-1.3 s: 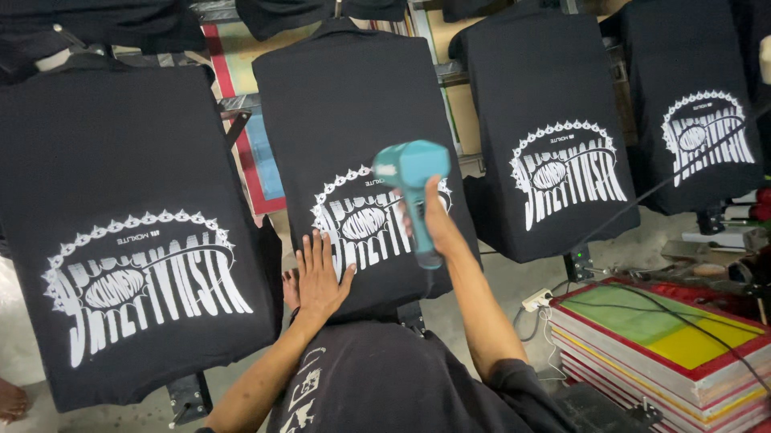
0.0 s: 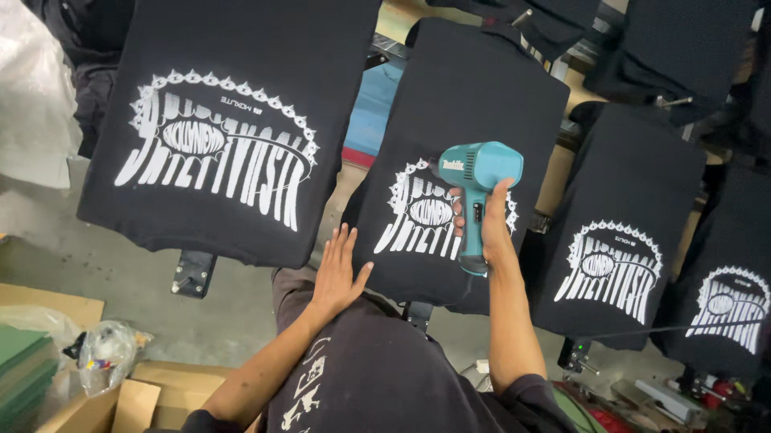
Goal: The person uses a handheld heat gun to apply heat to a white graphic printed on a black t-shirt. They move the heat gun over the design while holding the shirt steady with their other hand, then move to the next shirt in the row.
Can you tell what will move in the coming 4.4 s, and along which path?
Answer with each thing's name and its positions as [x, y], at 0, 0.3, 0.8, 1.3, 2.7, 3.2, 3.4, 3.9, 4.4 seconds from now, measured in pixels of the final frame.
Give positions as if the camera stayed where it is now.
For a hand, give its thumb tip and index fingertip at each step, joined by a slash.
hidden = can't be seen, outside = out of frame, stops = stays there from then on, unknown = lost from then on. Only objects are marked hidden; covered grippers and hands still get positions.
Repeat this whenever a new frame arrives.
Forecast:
teal heat gun: [478, 183] [459, 184] [438, 197] [487, 273] [497, 237] [491, 239] [493, 237] [486, 244] [482, 230]
left hand: [373, 271]/[356, 236] [366, 273]/[349, 238] [361, 274]/[341, 240] [375, 279]/[366, 240] [401, 280]/[391, 242] [399, 275]/[390, 239] [399, 276]/[391, 240] [396, 276]/[388, 242] [391, 278]/[383, 244]
right hand: [518, 186]/[452, 199] [496, 187]/[435, 204] [473, 198]/[418, 218] [508, 281]/[465, 288] [525, 246]/[470, 255] [522, 245]/[465, 256] [524, 243]/[465, 251] [520, 250]/[459, 259] [519, 238]/[456, 244]

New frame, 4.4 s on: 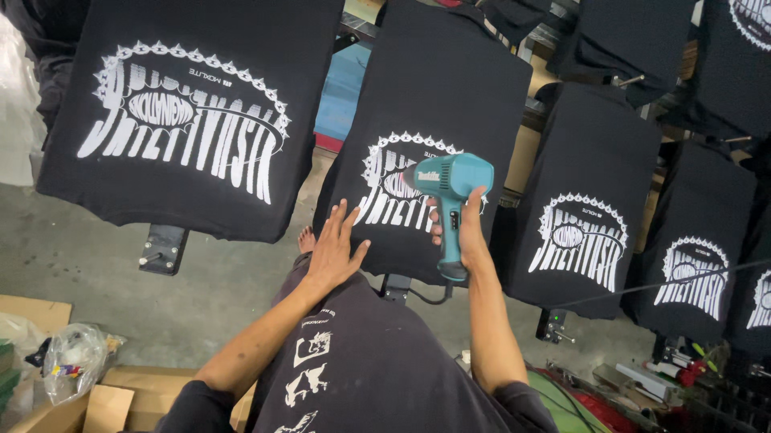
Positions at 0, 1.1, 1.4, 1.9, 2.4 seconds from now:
teal heat gun: [453, 192] [414, 215] [413, 211] [413, 238] [423, 257]
left hand: [368, 249]/[359, 215] outside outside outside outside
right hand: [487, 195]/[429, 209] [433, 227]/[394, 224] [425, 226]/[391, 222] [433, 265]/[390, 238] [393, 280]/[434, 260]

